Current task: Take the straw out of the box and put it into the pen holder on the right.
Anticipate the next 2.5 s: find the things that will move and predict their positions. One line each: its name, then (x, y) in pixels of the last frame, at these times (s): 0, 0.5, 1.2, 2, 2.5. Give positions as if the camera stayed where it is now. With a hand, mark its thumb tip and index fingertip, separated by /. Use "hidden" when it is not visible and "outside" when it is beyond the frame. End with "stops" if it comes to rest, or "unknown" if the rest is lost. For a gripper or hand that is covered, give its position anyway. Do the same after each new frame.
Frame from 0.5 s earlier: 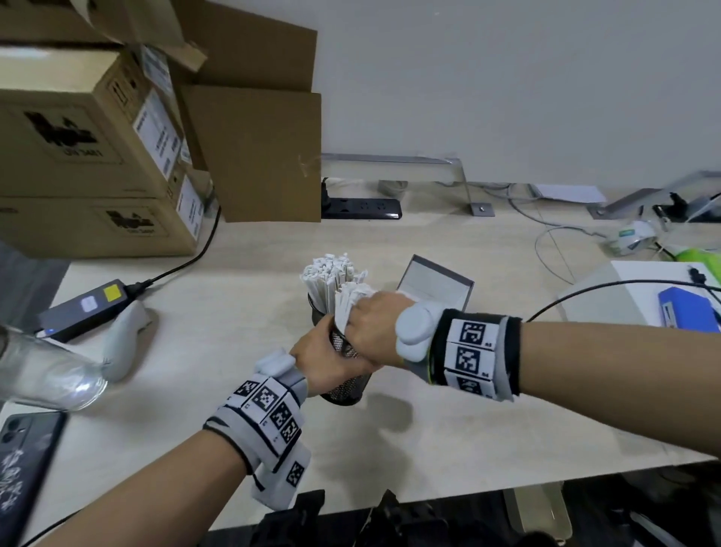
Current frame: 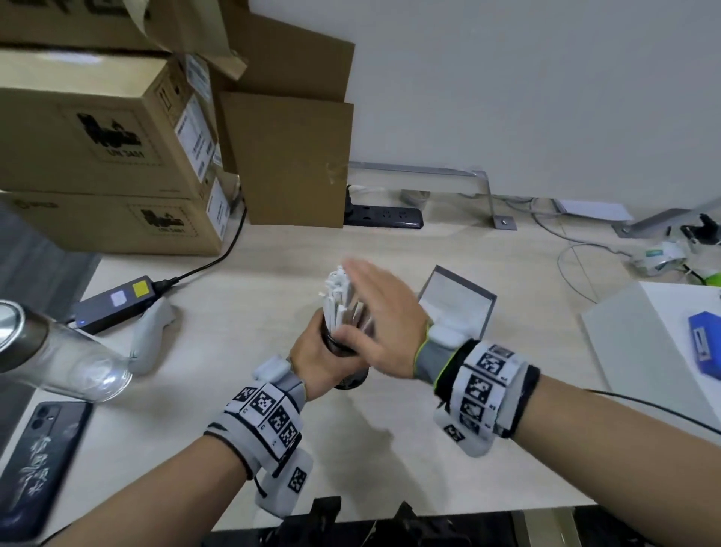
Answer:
black mesh pen holder: (344, 354) (315, 345) (281, 314) (290, 277) (293, 274)
black mesh pen holder: (347, 318) (347, 318) (347, 318) (350, 278) (353, 276)
bunch of white paper-wrapped straws: (341, 305) (319, 306) (278, 279) (289, 245) (288, 243)
left hand: (370, 358)/(350, 314) (342, 359)/(316, 319) (302, 312)/(268, 286) (307, 280)/(276, 249) (296, 281)/(256, 260)
right hand: (332, 329)/(347, 265) (326, 335)/(337, 276) (386, 322)/(413, 286) (337, 278)/(374, 254) (360, 280)/(390, 242)

